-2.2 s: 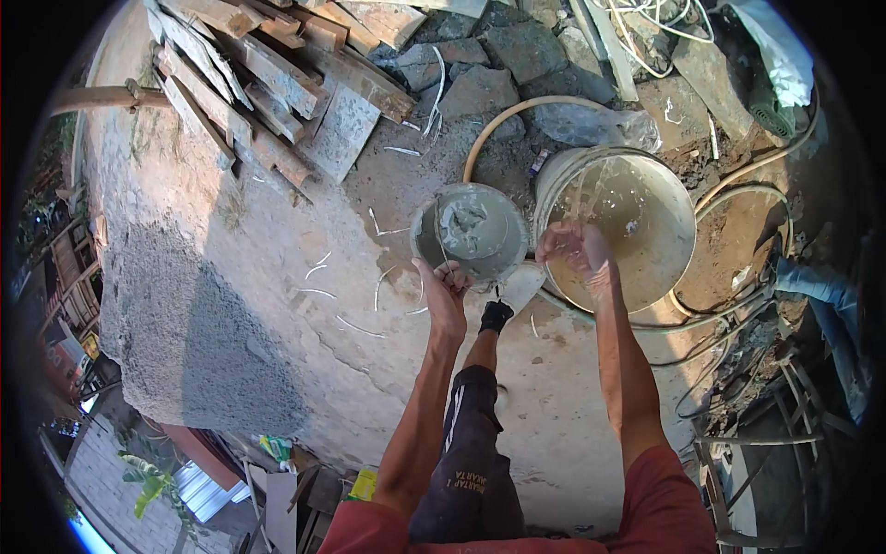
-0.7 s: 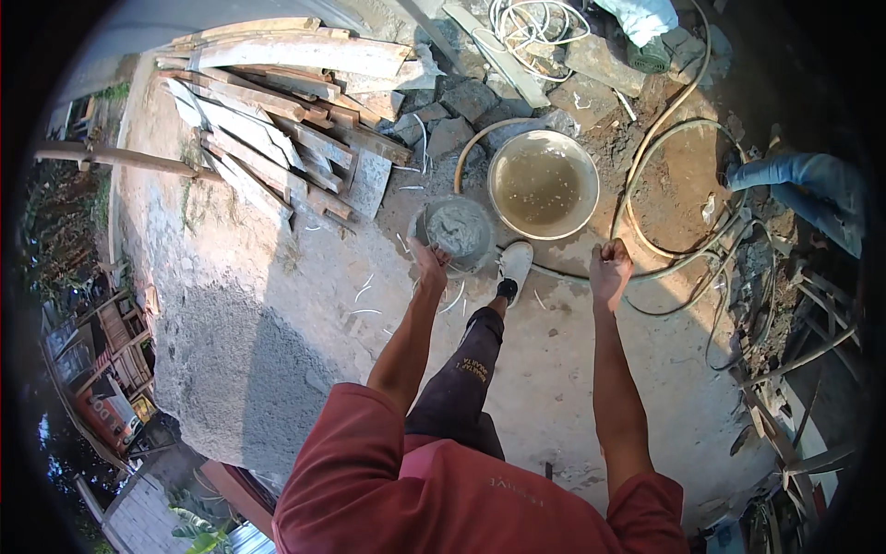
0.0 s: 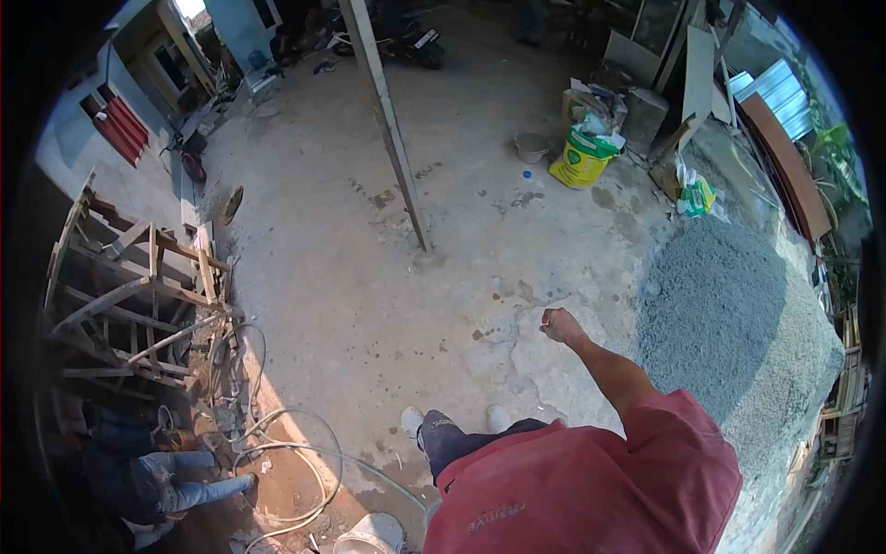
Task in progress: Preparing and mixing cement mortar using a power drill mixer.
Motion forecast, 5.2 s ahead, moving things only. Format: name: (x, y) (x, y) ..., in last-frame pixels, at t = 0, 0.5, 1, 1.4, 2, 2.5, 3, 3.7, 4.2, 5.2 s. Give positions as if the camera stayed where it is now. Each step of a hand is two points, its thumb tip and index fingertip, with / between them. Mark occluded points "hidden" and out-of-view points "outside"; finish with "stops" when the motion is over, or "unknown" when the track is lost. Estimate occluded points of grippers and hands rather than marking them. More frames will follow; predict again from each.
small grey mortar bucket: (428, 466) (425, 387) (477, 232) (533, 197) (599, 208) (621, 191) (629, 181) stops
grey corded power drill: hidden hidden hidden hidden hidden hidden (612, 107) (612, 107) (630, 119) (654, 117)
metal mixing paddle: hidden hidden hidden hidden hidden hidden (609, 133) (609, 133) (614, 138) (636, 136)
left hand: (386, 489)/(402, 484) (402, 372)/(416, 378) (472, 232)/(466, 230) (522, 175)/(524, 183) (584, 188)/(588, 202) (613, 179)/(620, 189) (622, 174)/(629, 182) (620, 173)/(629, 176) (630, 159)/(622, 157) (677, 177)/(674, 185)
right hand: (543, 331)/(546, 323) (701, 301)/(702, 304) (734, 420)/(731, 429) (723, 302)/(732, 307) (708, 178)/(698, 189) (699, 136)/(693, 147) (717, 128)/(720, 138) (618, 107)/(611, 98) (638, 123)/(637, 121) (662, 119)/(660, 119)

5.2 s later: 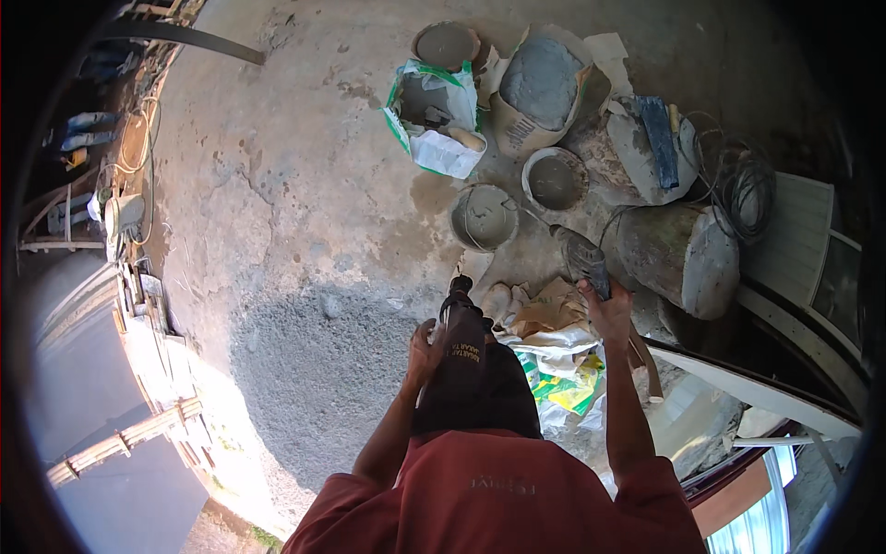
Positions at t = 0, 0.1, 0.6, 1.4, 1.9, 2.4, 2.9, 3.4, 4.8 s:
grey corded power drill: (581, 256) (552, 254) (519, 237) (513, 245) (495, 240) (488, 231) (475, 229) hidden (512, 234)
metal mixing paddle: (523, 212) (501, 220) (486, 222) (484, 233) (477, 227) (470, 222) hidden hidden (477, 221)
left hand: (442, 327)/(432, 319) (466, 320)/(452, 306) (466, 258)/(460, 242) (465, 348)/(436, 331) (463, 345)/(437, 332) (467, 345)/(439, 332) (469, 342)/(442, 331) (464, 327)/(442, 321) (490, 319)/(462, 302)
right hand: (581, 282)/(591, 279) (552, 275)/(563, 273) (516, 252)/(527, 256) (516, 262)/(531, 264) (493, 254)/(506, 253) (484, 247)/(498, 245) (472, 247)/(487, 246) (530, 225)/(533, 235) (508, 247)/(515, 263)

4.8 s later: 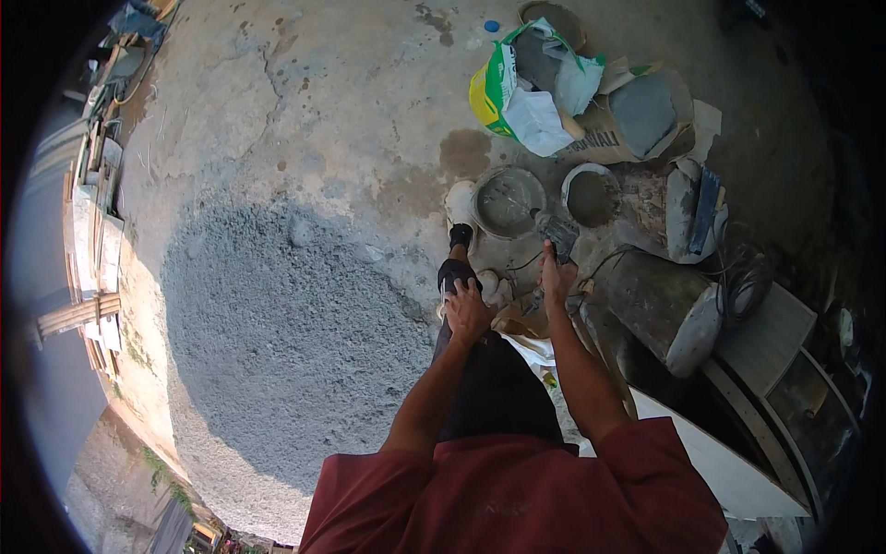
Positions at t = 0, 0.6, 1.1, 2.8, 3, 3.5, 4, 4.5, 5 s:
grey corded power drill: (556, 231) (548, 238) (541, 260) (583, 258) (573, 233) (545, 244) (583, 249) (556, 246) (568, 246)
left hand: (496, 308)/(470, 280) (491, 300)/(477, 279) (474, 204)/(464, 206) (472, 212)/(466, 215) (474, 212)/(471, 212) (473, 212)/(469, 211) (468, 229)/(470, 234) (488, 227)/(491, 233) (534, 206)/(544, 214)
right hand: (547, 243)/(545, 261) (540, 253)/(546, 256) (539, 284)/(550, 275) (589, 274)/(595, 262) (595, 260)/(591, 232) (569, 263)/(566, 238) (585, 276)/(592, 277) (562, 271)/(571, 257) (567, 272)/(578, 262)

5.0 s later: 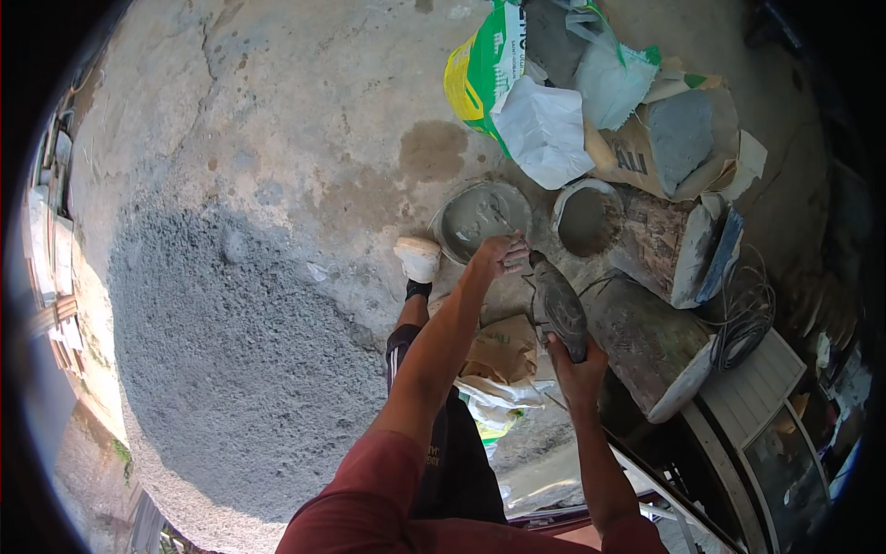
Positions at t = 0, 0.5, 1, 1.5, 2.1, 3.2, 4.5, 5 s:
grey corded power drill: (559, 305) (568, 321) (566, 327) (549, 350) (567, 355) (540, 360) (493, 354) (490, 365)
metal mixing paddle: (503, 222) (503, 225) (506, 230) (517, 246) (532, 248) (527, 245) (511, 225) (513, 229)
left hand: (517, 231)/(528, 241) (526, 246)/(532, 258) (526, 251)/(530, 262) (526, 265)/(527, 276) (556, 304)/(560, 317) (546, 313)/(553, 333) (502, 333)/(509, 348) (504, 339)/(507, 349)
right hand: (554, 341)/(570, 326) (555, 353)/(564, 354) (563, 355)/(574, 348) (535, 381)/(547, 377) (552, 382)/(552, 382) (514, 406)/(527, 397) (488, 294)/(482, 315) (494, 284)/(489, 289)

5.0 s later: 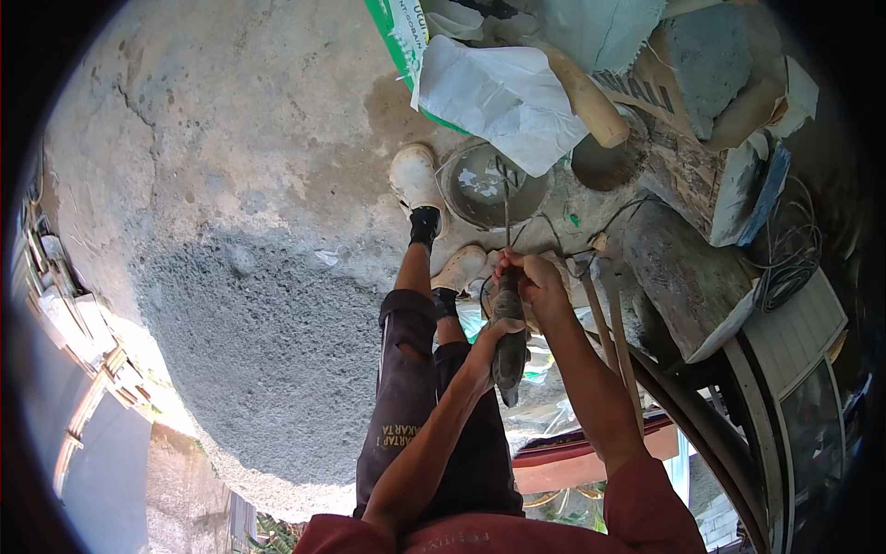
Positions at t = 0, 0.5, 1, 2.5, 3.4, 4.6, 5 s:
grey corded power drill: (508, 343) (518, 350) (509, 331) (482, 334) (464, 397) (457, 414) (519, 338)
metal mixing paddle: (507, 202) (512, 213) (508, 203) (559, 264) (578, 300) (596, 315) (665, 290)
left hand: (516, 323)/(524, 326) (536, 339)/(522, 329) (527, 320)/(520, 318) (473, 300)/(508, 282) (451, 378)/(490, 342) (445, 392)/(489, 361) (528, 310)/(556, 297)
right hand: (505, 246)/(500, 254) (514, 255)/(509, 264) (508, 236)/(502, 243) (540, 382)/(532, 369) (531, 288)/(522, 292) (516, 309)/(506, 327) (527, 311)/(516, 325)

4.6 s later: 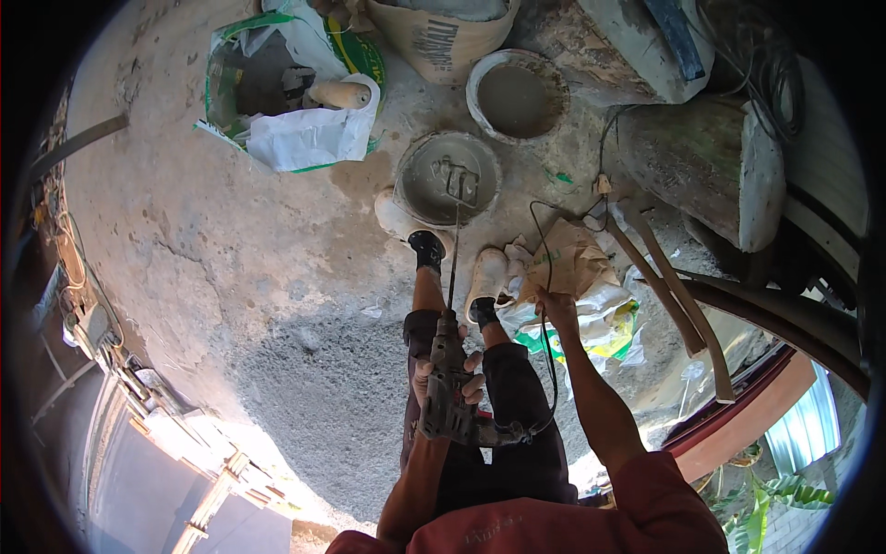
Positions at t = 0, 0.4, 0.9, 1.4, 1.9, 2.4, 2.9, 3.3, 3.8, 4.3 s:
grey corded power drill: (447, 388) (486, 296) (492, 235) (492, 237) (492, 249) (483, 293) (452, 280) (554, 458) outside outside
metal mixing paddle: (457, 222) (529, 154) (559, 115) (547, 131) (533, 130) (515, 133) (520, 126) (520, 126) hidden hidden
left hand: (426, 368)/(464, 329) (472, 265)/(511, 244) (491, 199)/(516, 190) (492, 200)/(513, 193) (499, 219)/(508, 215) (493, 263)/(496, 268) (429, 251)/(468, 225) (579, 465)/(582, 388) outside outside
right hand: (538, 286)/(539, 309) (547, 282)/(545, 301) (552, 279)/(550, 290) (550, 287)/(544, 303) (511, 174)/(504, 182) (510, 156)/(506, 162) (510, 271)/(509, 269) (628, 419)/(613, 367) outside unknown

